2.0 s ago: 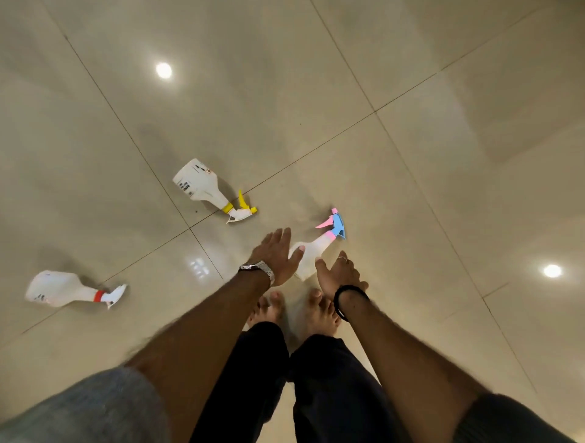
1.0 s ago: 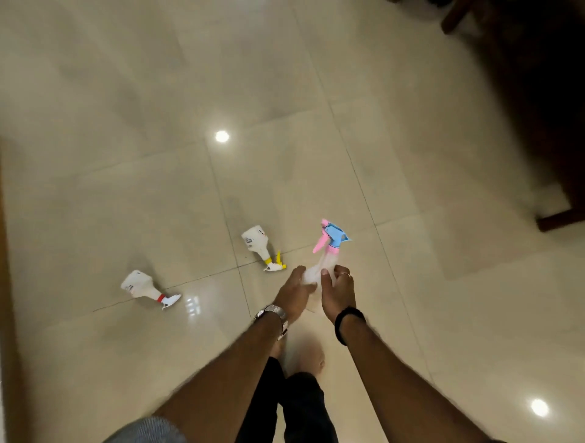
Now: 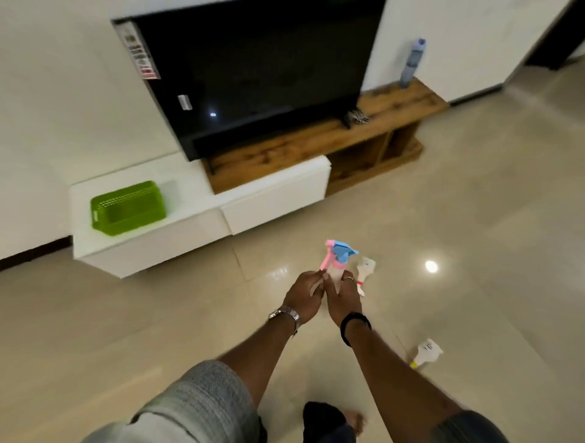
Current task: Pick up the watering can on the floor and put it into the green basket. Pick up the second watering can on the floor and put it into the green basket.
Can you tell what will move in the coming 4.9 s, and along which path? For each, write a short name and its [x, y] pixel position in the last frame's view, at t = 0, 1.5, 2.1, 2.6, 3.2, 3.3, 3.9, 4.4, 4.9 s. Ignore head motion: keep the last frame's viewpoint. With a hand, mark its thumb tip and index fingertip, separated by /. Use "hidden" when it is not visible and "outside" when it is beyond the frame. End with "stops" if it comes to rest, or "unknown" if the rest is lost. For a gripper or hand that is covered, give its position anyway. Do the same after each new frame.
spray bottle with blue and pink nozzle: [335, 271] [96, 193] [106, 204] stops
left hand: [315, 286]/[317, 272] [95, 208]/[91, 196] [92, 217]/[85, 205] [95, 221]/[88, 207] [110, 246]/[111, 244] [134, 262]/[137, 262] [260, 268]/[263, 262] [363, 304]/[370, 295] [395, 319]/[400, 313]
right hand: [318, 272]/[322, 275] [89, 193]/[98, 190] [104, 203]/[110, 198] [102, 207]/[108, 200] [121, 218]/[130, 208] [132, 228]/[142, 221] [280, 286]/[297, 287] [370, 346]/[389, 361] [410, 359]/[424, 376]

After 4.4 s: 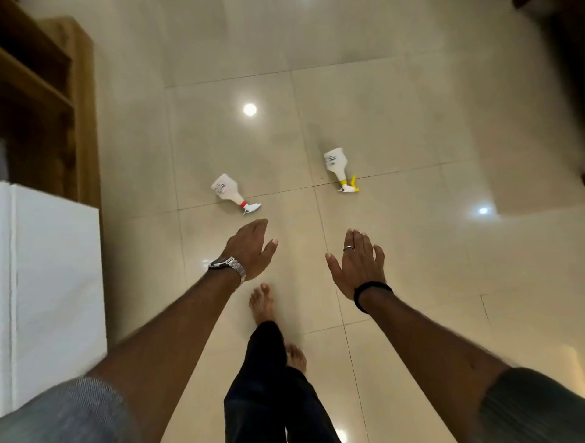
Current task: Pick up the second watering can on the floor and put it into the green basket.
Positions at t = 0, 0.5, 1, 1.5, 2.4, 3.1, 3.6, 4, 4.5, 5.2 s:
spray bottle with yellow and white nozzle: [338, 167] [338, 167] [338, 167] [338, 167] [346, 145] [224, 223] outside outside outside outside
left hand: [275, 237]/[267, 217] [305, 194]/[300, 182] [332, 148]/[328, 139] [345, 152]/[347, 145] [337, 137]/[333, 135] [214, 238]/[198, 224] outside outside outside outside
right hand: [333, 250]/[354, 229] [355, 199]/[373, 190] [354, 164]/[366, 168] [345, 165]/[336, 172] [347, 140]/[344, 143] [220, 227]/[213, 200] outside outside outside outside

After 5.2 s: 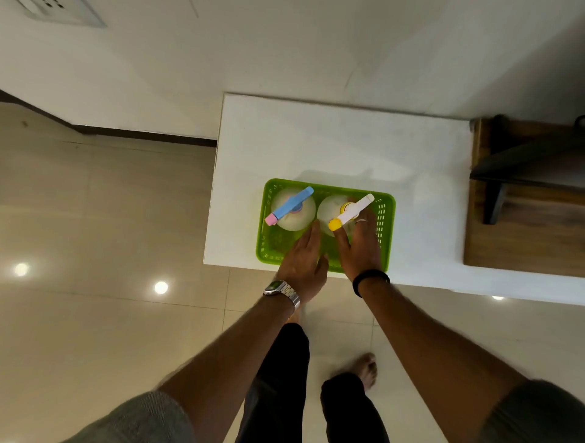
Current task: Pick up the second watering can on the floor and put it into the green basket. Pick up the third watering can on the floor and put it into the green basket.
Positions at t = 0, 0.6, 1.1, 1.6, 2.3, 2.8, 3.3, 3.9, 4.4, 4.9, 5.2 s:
spray bottle with red collar and white nozzle: [531, 408] [531, 408] [531, 408] [531, 408] [531, 408] [531, 408] [531, 408] [528, 418] outside outside outside
left hand: [323, 255]/[317, 219] [322, 253]/[319, 222] [314, 372]/[317, 342] outside/[469, 424] outside outside [583, 441]/[579, 424] [545, 422]/[536, 410] outside outside outside
right hand: [335, 224]/[349, 207] [339, 231]/[361, 209] [405, 384]/[408, 356] outside outside outside outside [530, 415]/[526, 396] outside outside outside

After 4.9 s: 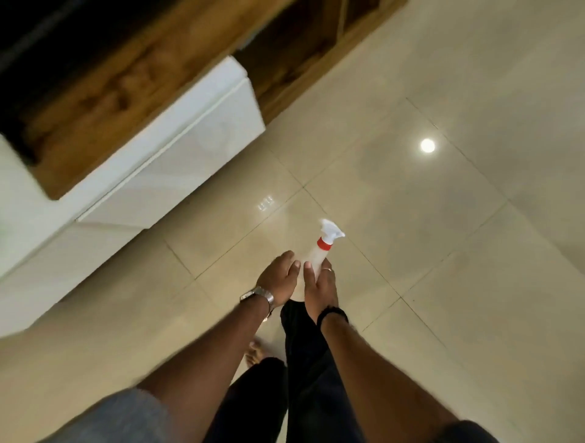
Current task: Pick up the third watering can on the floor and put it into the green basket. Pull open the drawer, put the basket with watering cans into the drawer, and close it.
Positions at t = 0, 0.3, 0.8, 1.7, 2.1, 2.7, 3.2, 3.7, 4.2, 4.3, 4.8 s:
spray bottle with red collar and white nozzle: [314, 263] [224, 334] outside outside outside outside outside stops
white drawer: [59, 279] [59, 279] [59, 279] [59, 279] hidden hidden hidden [51, 280] [29, 291] [27, 296] [27, 305]
left hand: [298, 260]/[292, 251] [199, 351]/[203, 333] outside outside outside outside outside outside outside outside outside
right hand: [306, 262]/[312, 259] [204, 351]/[225, 329] outside/[34, 429] outside outside outside outside [8, 327]/[24, 302] outside/[5, 289] [6, 312]/[8, 288] [35, 330]/[38, 299]

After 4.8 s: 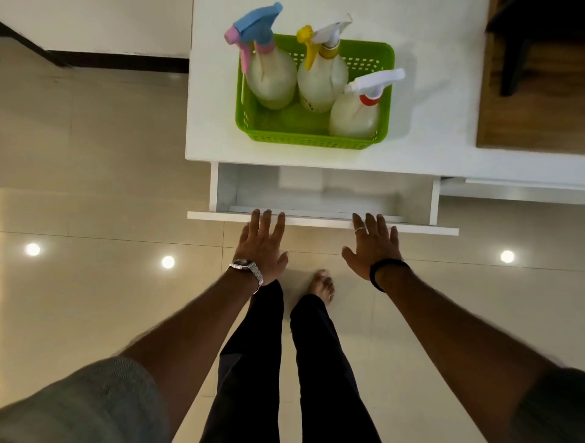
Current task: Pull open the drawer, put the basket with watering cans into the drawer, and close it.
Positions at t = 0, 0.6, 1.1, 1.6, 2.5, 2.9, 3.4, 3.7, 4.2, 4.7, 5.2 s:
green plastic basket: [314, 93] [314, 93] [314, 93] [314, 93] [315, 96] [312, 125] [298, 245] [292, 254] [290, 258] [270, 258] [270, 258]
white drawer: [324, 199] [320, 232] [317, 248] stops
left hand: [287, 253]/[281, 212] [282, 321]/[276, 276] [278, 348]/[274, 306] [274, 336]/[272, 303] [241, 99]/[247, 113] [239, 140]/[250, 148] [234, 261]/[239, 253] [242, 256]/[250, 258] [235, 250]/[252, 259] [222, 318]/[230, 309] [222, 320]/[243, 325]
right hand: [345, 245]/[357, 213] [337, 315]/[354, 276] [336, 343]/[352, 305] [331, 322]/[354, 297] [386, 103]/[371, 115] [385, 143]/[371, 147] [350, 267]/[352, 246] [337, 273]/[336, 258] [333, 273]/[336, 261] [327, 270]/[328, 259] [367, 335]/[346, 338]

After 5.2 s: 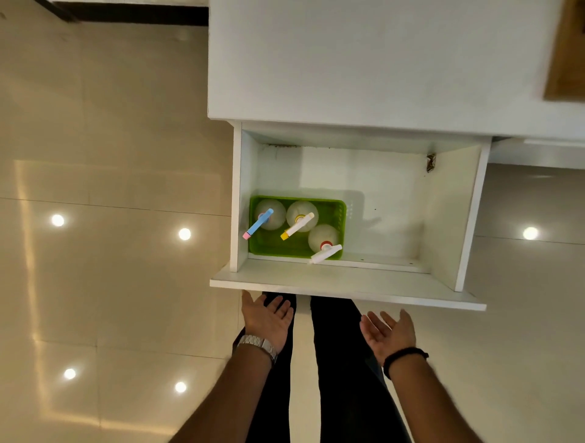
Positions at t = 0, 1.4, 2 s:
white drawer: [352, 219] [362, 148] [368, 127]
left hand: [250, 289]/[270, 294] [242, 130]/[275, 149] [250, 102]/[287, 121]
right hand: [399, 308]/[375, 310] [444, 157]/[419, 165] [447, 117]/[408, 130]

